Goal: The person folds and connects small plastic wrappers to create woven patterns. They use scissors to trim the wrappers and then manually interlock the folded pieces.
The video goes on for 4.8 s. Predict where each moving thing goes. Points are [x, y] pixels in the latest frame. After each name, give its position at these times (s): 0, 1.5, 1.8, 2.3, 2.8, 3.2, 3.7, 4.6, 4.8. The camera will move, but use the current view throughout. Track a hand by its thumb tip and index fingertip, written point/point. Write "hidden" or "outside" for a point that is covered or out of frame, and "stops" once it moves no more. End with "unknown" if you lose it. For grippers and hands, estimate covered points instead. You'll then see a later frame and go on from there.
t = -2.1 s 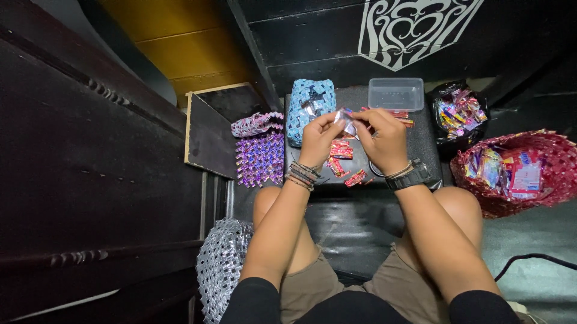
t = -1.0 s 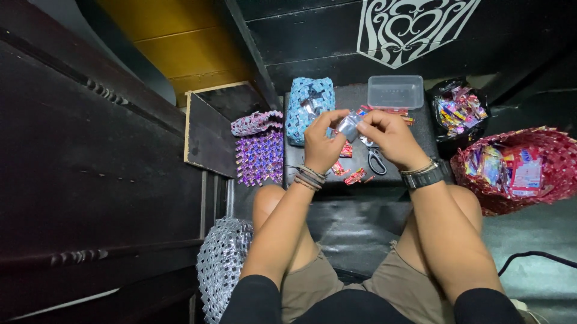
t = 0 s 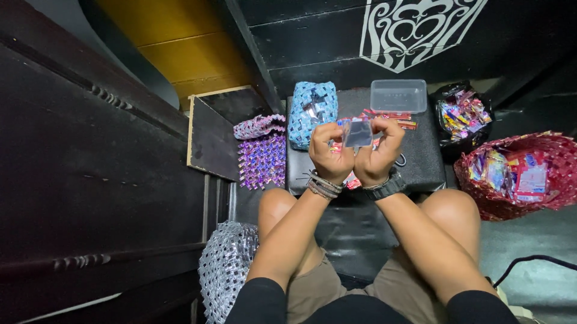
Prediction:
small silver foil wrapper: [358, 134] [354, 155] [346, 146] [348, 142] [359, 129] [352, 129] [356, 126] [350, 119] [354, 118]
left hand: [345, 129]/[342, 133] [346, 152]/[342, 155] [341, 143]/[337, 146] [352, 147]/[347, 135] [353, 133]/[350, 125] [322, 115]/[339, 121] [347, 129]/[347, 130] [353, 129]/[348, 125] [363, 134]/[361, 125]
right hand: [373, 133]/[374, 123] [361, 153]/[366, 159] [352, 147]/[350, 136] [358, 142]/[361, 145] [365, 129]/[370, 115] [363, 125]/[370, 107] [352, 126]/[353, 126] [350, 133]/[356, 117] [366, 124]/[366, 115]

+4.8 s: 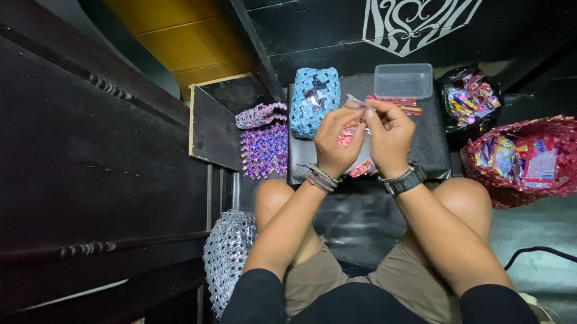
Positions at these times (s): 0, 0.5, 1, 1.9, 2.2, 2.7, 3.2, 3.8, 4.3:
small silver foil wrapper: [356, 103] [358, 112] [355, 116] [356, 119] [354, 119] [353, 104] [357, 107] [351, 114] [356, 114]
left hand: [365, 121]/[363, 111] [355, 113]/[352, 118] [339, 111]/[349, 116] [351, 118]/[350, 116] [346, 115]/[347, 114] [341, 109]/[341, 108] [355, 117]/[347, 101] [349, 113]/[348, 102] [348, 112]/[349, 103]
right hand: [369, 110]/[368, 100] [361, 112]/[360, 111] [367, 108]/[365, 111] [355, 121]/[356, 112] [360, 114]/[359, 109] [374, 105]/[374, 101] [366, 109]/[367, 98] [358, 116]/[357, 110] [368, 107]/[362, 106]

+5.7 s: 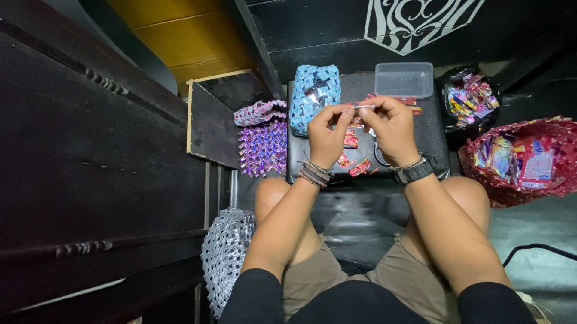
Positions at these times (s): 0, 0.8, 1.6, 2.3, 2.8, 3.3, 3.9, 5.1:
small silver foil wrapper: [360, 107] [356, 106] [358, 111] [359, 118] [361, 115] [366, 116] [355, 116] [361, 120]
left hand: [351, 108]/[353, 109] [346, 103]/[345, 96] [353, 117]/[351, 118] [352, 115]/[354, 107] [350, 114]/[354, 105] [360, 118]/[357, 118] [349, 115]/[350, 112] [351, 119]/[358, 113]
right hand: [360, 109]/[361, 102] [372, 100]/[368, 99] [360, 113]/[359, 112] [365, 111]/[364, 110] [371, 114]/[367, 103] [372, 110]/[365, 99] [359, 115]/[355, 112] [376, 126]/[365, 122]

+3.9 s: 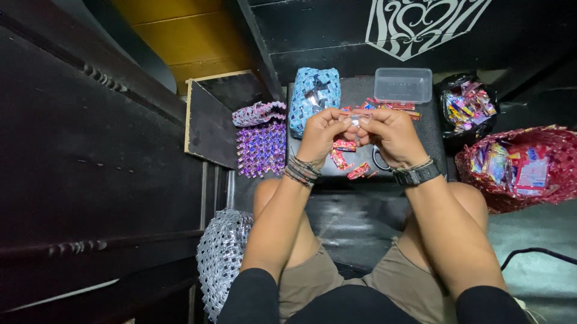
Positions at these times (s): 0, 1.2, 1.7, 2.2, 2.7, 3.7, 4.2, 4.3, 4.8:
left hand: [350, 119]/[351, 116] [352, 123]/[359, 118] [350, 124]/[357, 116] [351, 119]/[356, 111] [346, 109]/[349, 114] [346, 105]/[351, 114] [340, 104]/[348, 112] [343, 105]/[350, 114] [336, 106]/[345, 111]
right hand: [359, 119]/[355, 116] [376, 131]/[366, 127] [377, 114]/[371, 115] [360, 119]/[361, 120] [357, 115]/[358, 113] [363, 108]/[360, 108] [372, 106]/[358, 110] [365, 105]/[358, 112] [359, 107]/[359, 112]

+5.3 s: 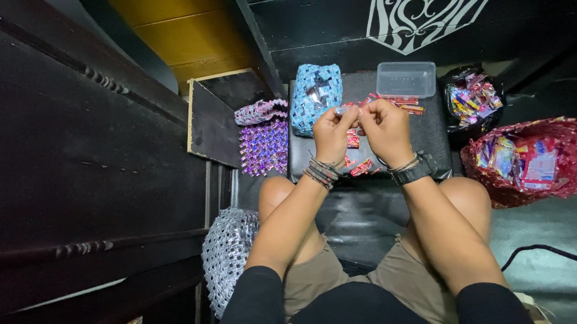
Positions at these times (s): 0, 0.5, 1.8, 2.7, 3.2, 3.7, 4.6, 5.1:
small silver foil wrapper: [345, 110] [345, 114] [350, 113] [352, 109] [351, 109] [356, 104] [355, 107] [359, 108]
left hand: [354, 107]/[351, 115] [333, 103]/[342, 116] [339, 104]/[347, 106] [349, 106]/[353, 118] [342, 102]/[346, 112] [320, 98]/[331, 105] [353, 112]/[351, 96] [355, 113]/[355, 102]
right hand: [360, 110]/[361, 115] [356, 112]/[356, 122] [369, 104]/[360, 113] [355, 111]/[354, 128] [360, 109]/[358, 125] [369, 105]/[361, 118] [362, 108]/[366, 102] [369, 108]/[369, 100]

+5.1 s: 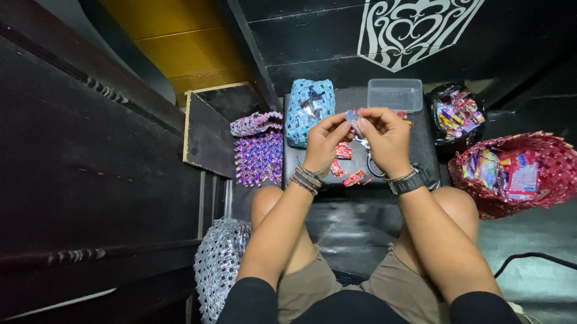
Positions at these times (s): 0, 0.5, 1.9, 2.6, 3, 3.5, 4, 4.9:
small silver foil wrapper: [352, 119] [353, 118] [345, 127] [347, 128] [348, 126] [349, 128] [347, 127] [358, 137]
left hand: [348, 124]/[348, 114] [349, 123]/[351, 118] [339, 122]/[342, 117] [340, 121]/[347, 122] [338, 120]/[345, 128] [338, 121]/[342, 118] [332, 123]/[334, 124] [341, 130]/[343, 133]
right hand: [361, 119]/[361, 112] [360, 120]/[359, 112] [350, 130]/[351, 126] [354, 132]/[358, 132] [353, 139]/[357, 136] [357, 142]/[357, 135] [346, 144]/[352, 133] [369, 131]/[372, 132]

